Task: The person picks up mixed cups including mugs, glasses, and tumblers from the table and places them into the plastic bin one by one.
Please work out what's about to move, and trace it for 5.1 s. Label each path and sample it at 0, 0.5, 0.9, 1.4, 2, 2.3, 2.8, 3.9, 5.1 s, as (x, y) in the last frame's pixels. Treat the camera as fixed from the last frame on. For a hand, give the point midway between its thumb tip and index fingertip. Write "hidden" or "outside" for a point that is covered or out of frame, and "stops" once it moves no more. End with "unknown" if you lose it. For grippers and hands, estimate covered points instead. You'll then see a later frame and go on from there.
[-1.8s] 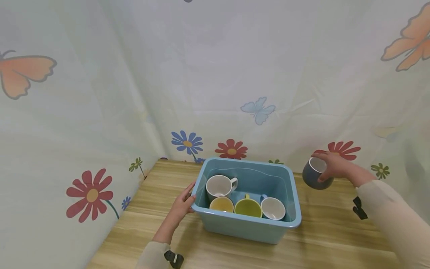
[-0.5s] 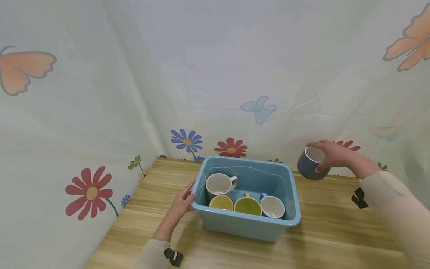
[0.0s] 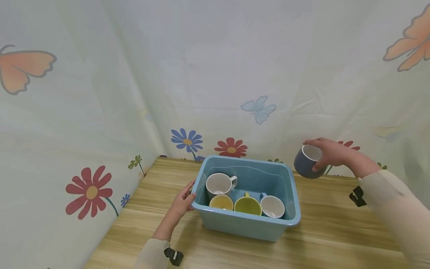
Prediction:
dark blue-gray mug with white interior: (309, 161) (305, 160) (299, 160) (291, 161) (283, 163) (277, 164) (270, 168) (258, 178) (256, 181)
right hand: (302, 157) (298, 155) (292, 156) (284, 156) (275, 159) (269, 160) (261, 164) (251, 175) (248, 178)

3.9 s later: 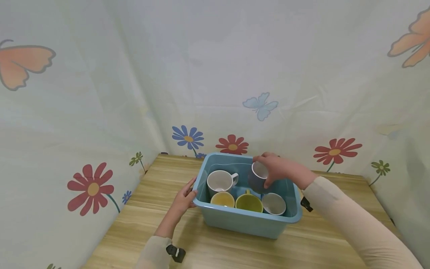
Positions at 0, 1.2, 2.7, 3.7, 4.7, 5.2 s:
dark blue-gray mug with white interior: (260, 176) (257, 179) (256, 178) (252, 180) stops
right hand: (252, 173) (250, 175) (247, 174) (244, 176) (242, 180) (242, 181)

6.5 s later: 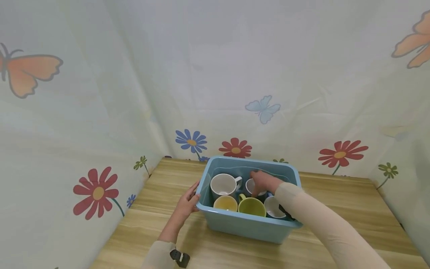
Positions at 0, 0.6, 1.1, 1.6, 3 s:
right hand: (245, 187) (245, 188) (246, 187) (248, 186) (250, 178)

